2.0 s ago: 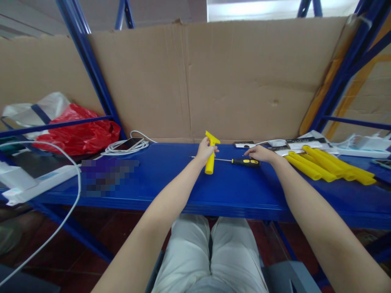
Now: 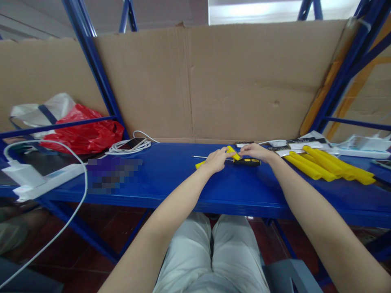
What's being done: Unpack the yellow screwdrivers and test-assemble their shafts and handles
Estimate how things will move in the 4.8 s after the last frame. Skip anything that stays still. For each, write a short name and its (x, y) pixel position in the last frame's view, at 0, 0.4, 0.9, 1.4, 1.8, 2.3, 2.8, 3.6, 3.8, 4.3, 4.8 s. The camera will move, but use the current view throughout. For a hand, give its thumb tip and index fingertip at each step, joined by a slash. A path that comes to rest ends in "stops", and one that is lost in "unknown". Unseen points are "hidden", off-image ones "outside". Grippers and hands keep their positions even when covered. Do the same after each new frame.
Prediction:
small yellow clamp plate: hidden hidden hidden hidden hidden hidden (237, 151) (243, 143) (243, 150) (240, 154) (239, 153)

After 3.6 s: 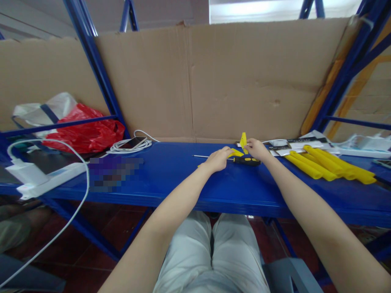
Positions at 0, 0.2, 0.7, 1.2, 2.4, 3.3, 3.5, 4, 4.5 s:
yellow T-shaped scraper handle: (222, 157) (222, 157) (222, 157) (223, 157) (243, 148) (224, 148) (225, 148) (230, 149) (230, 150)
small yellow clamp plate: (244, 142) (244, 150) (240, 153) stops
left hand: (225, 157)/(236, 154) (225, 157)/(236, 153) (225, 157)/(236, 153) (225, 158)/(235, 153) (233, 160)/(240, 150) (229, 154)/(228, 148) (229, 154)/(228, 148) (232, 156)/(232, 153) (234, 156)/(236, 154)
right hand: (245, 147)/(243, 144) (246, 150)/(247, 145) (243, 154)/(242, 158) (242, 153)/(240, 157) (261, 137)/(257, 135) (236, 141)/(229, 147) (240, 141)/(235, 147) (252, 144)/(249, 149) (253, 145)/(249, 148)

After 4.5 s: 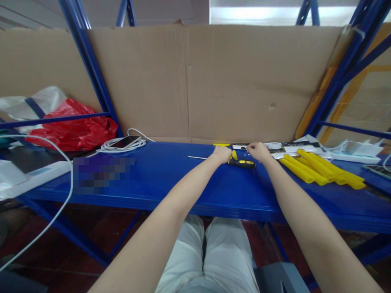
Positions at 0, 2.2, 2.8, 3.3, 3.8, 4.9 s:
yellow scraper with card sleeve: (294, 168) (291, 164) (291, 164) (278, 159) hidden (235, 161)
left hand: (230, 158)/(231, 156) (219, 157)/(226, 151) (219, 157)/(225, 154) (220, 158)/(225, 155) (220, 158)/(226, 155) (222, 145)/(221, 142)
right hand: (248, 147)/(244, 150) (277, 157)/(281, 152) (276, 159)/(281, 154) (272, 151)/(277, 146) unknown

